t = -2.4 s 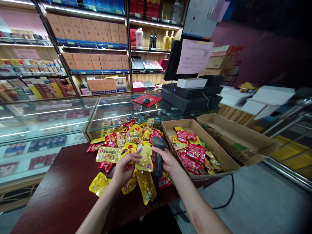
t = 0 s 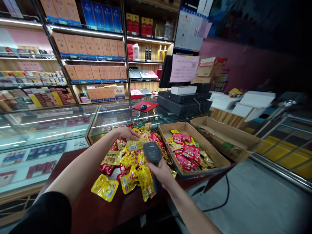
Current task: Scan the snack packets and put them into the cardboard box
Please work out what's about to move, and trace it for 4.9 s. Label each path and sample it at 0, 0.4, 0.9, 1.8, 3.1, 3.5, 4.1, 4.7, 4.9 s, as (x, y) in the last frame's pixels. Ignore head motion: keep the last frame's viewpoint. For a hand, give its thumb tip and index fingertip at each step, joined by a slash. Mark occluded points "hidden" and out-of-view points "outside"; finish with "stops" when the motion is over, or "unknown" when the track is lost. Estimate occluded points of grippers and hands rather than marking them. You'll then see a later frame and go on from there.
dark handheld barcode scanner: (154, 160) (160, 146) (191, 129) (147, 144) (142, 145) (141, 141) (142, 136) (144, 152) (140, 159)
pale gold snack packet: (138, 142) (143, 146) (176, 127) (169, 134) stops
pale gold snack packet: (112, 158) (112, 158) (112, 158) (112, 158) (111, 144) (121, 144) (135, 144) (133, 133) (135, 135)
left hand: (138, 141)/(139, 138) (144, 141)/(145, 140) (174, 121)/(171, 119) (122, 139)/(123, 137) (124, 149)/(124, 143) unknown
right hand: (146, 162)/(147, 161) (155, 144)/(154, 139) (185, 126)/(184, 124) (140, 143)/(140, 143) (135, 146)/(133, 143) (135, 144)/(133, 141) (140, 142)/(136, 139) (135, 153)/(137, 156) (131, 162)/(135, 165)

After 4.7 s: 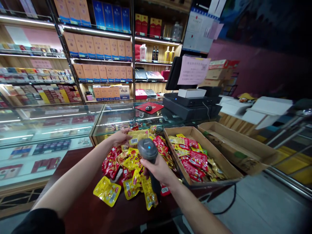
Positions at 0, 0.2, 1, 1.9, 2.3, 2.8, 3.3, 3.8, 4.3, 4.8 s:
dark handheld barcode scanner: (150, 158) (145, 165) (145, 168) (188, 142) (216, 137) (188, 139) (149, 155) (156, 165) (159, 166) (152, 152)
pale gold snack packet: (139, 137) (141, 139) (137, 141) (167, 139) (197, 140) (195, 141) stops
yellow snack packet: (149, 194) (149, 194) (149, 194) (149, 194) (149, 194) (149, 194) (149, 194) (149, 194) (144, 176) (136, 156)
left hand: (134, 138)/(133, 133) (136, 140)/(135, 135) (136, 142)/(136, 137) (162, 137)/(162, 134) (188, 129)/(186, 129) (160, 134)/(161, 132) (127, 153)/(128, 147) (143, 179)/(138, 177) (142, 171)/(139, 174) (135, 151)/(133, 151)
right hand: (140, 159)/(143, 162) (136, 168)/(140, 170) (135, 170)/(140, 176) (181, 139)/(179, 137) (209, 133)/(209, 133) (182, 136)/(179, 133) (142, 155)/(141, 151) (149, 167)/(148, 162) (152, 167)/(151, 162) (146, 151)/(144, 147)

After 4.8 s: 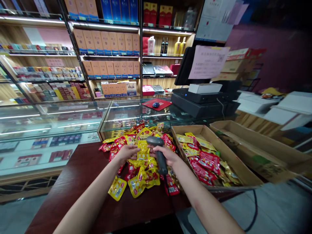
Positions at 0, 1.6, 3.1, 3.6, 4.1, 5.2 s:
dark handheld barcode scanner: (158, 151) (148, 156) hidden (172, 145) (224, 140) (150, 150)
yellow snack packet: (142, 153) (143, 129) (144, 136) (156, 140) (203, 135) (201, 146)
left hand: (142, 149)/(139, 149) (143, 128)/(139, 128) (143, 136)/(139, 136) (155, 138)/(152, 137) (199, 132)/(197, 131) unknown
right hand: (153, 149)/(150, 145) (140, 157)/(143, 162) unknown

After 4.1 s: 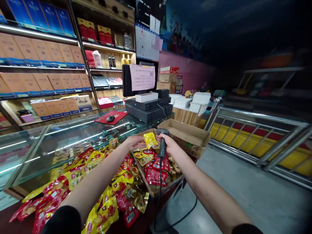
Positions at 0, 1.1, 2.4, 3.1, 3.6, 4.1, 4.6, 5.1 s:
dark handheld barcode scanner: (162, 140) (97, 181) (103, 178) (103, 173) (96, 213) (95, 219) (95, 215) (132, 164)
yellow snack packet: (150, 140) (151, 150) stops
yellow snack packet: hidden hidden (86, 189) (92, 181) (83, 169) (84, 168) (82, 170) (113, 164)
right hand: (157, 137)/(158, 137) (88, 182)/(87, 180) (93, 187)/(93, 180) (92, 176)/(95, 171) (82, 224)/(88, 222) (82, 232)/outside (83, 228)/(85, 225) (125, 163)/(123, 160)

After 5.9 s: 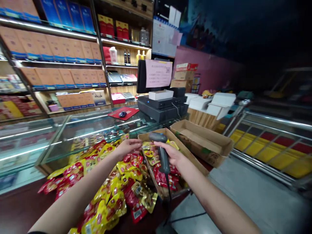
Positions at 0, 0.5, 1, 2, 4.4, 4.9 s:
dark handheld barcode scanner: (161, 148) (105, 190) (90, 212) (108, 194) (126, 170) (168, 148)
yellow snack packet: (142, 153) (152, 148) (152, 148) hidden hidden hidden
yellow snack packet: outside outside outside (94, 190) (115, 163) (157, 147)
left hand: (142, 146)/(142, 143) (76, 200)/(81, 192) outside/(59, 220) (95, 186)/(93, 183) (110, 162)/(109, 161) (152, 142)/(153, 140)
right hand: (154, 144)/(152, 145) (97, 197)/(100, 189) (81, 223)/(85, 213) (101, 195)/(103, 189) (119, 161)/(119, 164) (164, 139)/(163, 144)

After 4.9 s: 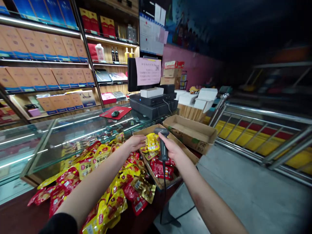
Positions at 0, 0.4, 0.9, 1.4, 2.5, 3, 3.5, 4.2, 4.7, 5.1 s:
dark handheld barcode scanner: (163, 142) (146, 148) (117, 195) (126, 230) outside outside outside (159, 150) (157, 157) (119, 199)
yellow snack packet: (152, 142) (161, 144) stops
yellow snack packet: (117, 202) (117, 202) (114, 204) (110, 193) (92, 179) (93, 183) (89, 186) (149, 150) (150, 157) (152, 164)
left hand: (147, 138)/(147, 136) (126, 148)/(127, 144) (107, 213)/(109, 200) (104, 220)/(107, 211) (94, 191)/(87, 190) (93, 191)/(91, 186) (95, 189)/(91, 187) (147, 147)/(147, 146) (137, 160)/(136, 155) (102, 223)/(103, 207)
right hand: (158, 134)/(158, 139) (140, 141)/(140, 144) (107, 194)/(108, 189) (112, 232)/(116, 224) outside/(99, 231) unknown

